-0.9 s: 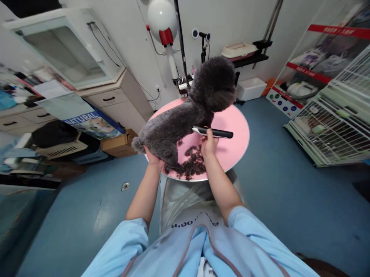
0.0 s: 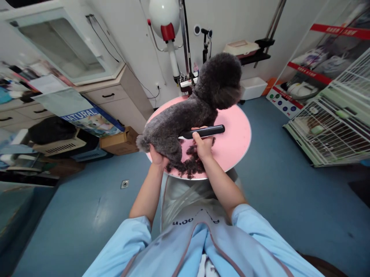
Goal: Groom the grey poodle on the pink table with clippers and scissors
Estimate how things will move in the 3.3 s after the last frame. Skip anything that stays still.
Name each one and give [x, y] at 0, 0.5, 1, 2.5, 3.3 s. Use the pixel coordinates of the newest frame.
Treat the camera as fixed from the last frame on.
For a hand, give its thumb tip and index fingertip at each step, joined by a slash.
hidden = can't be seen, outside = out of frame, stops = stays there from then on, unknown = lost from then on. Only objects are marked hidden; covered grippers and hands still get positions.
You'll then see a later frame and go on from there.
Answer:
black and white electric clippers: [203, 132] [206, 133] [211, 134] [196, 133] [196, 134]
right hand: [196, 130]/[201, 129] [193, 133]/[199, 128] [194, 134]/[202, 129] [188, 138]/[191, 131] [182, 139]/[184, 135]

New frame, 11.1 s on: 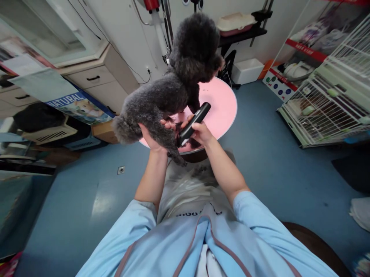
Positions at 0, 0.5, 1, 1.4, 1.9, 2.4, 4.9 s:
black and white electric clippers: [194, 124] [194, 139] [192, 152] [181, 149] [192, 155] [219, 64] [201, 69]
left hand: [137, 118]/[160, 122] [139, 116]/[164, 120] [146, 113]/[167, 120] [151, 114]/[171, 121] [159, 127]/[160, 125] [116, 115]/[129, 107] unknown
right hand: [188, 132]/[187, 125] [188, 143]/[187, 137] [184, 161]/[185, 151] [173, 166]/[176, 150] [185, 165]/[188, 157] [205, 69]/[212, 73] [188, 67]/[198, 75]

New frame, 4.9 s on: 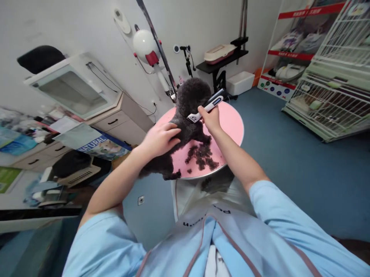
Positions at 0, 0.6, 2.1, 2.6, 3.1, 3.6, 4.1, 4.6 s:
black and white electric clippers: [206, 107] [192, 117] [197, 139] [200, 140] [199, 137] [195, 146] [201, 143] [200, 144]
right hand: [197, 109]/[204, 111] [184, 115]/[194, 114] [191, 140]/[194, 135] [194, 139]/[198, 136] [195, 138]/[198, 136] [191, 145]/[192, 142] [193, 143]/[194, 140] [194, 144]/[196, 140]

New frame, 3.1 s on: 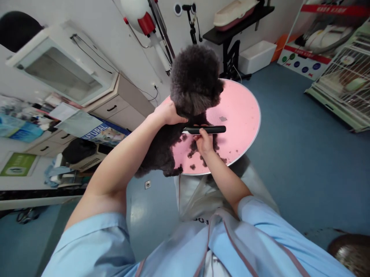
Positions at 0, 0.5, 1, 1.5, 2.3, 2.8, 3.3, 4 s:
black and white electric clippers: [204, 130] [198, 141] [206, 138] stops
grey poodle: [173, 130] [177, 126] [177, 124] [178, 122] hidden hidden [179, 119] [179, 119]
left hand: [188, 122]/[180, 101] [187, 113]/[177, 102] stops
right hand: [199, 131]/[202, 129] [194, 141]/[196, 136] [196, 140]/[198, 135] [198, 139]/[200, 134] unknown

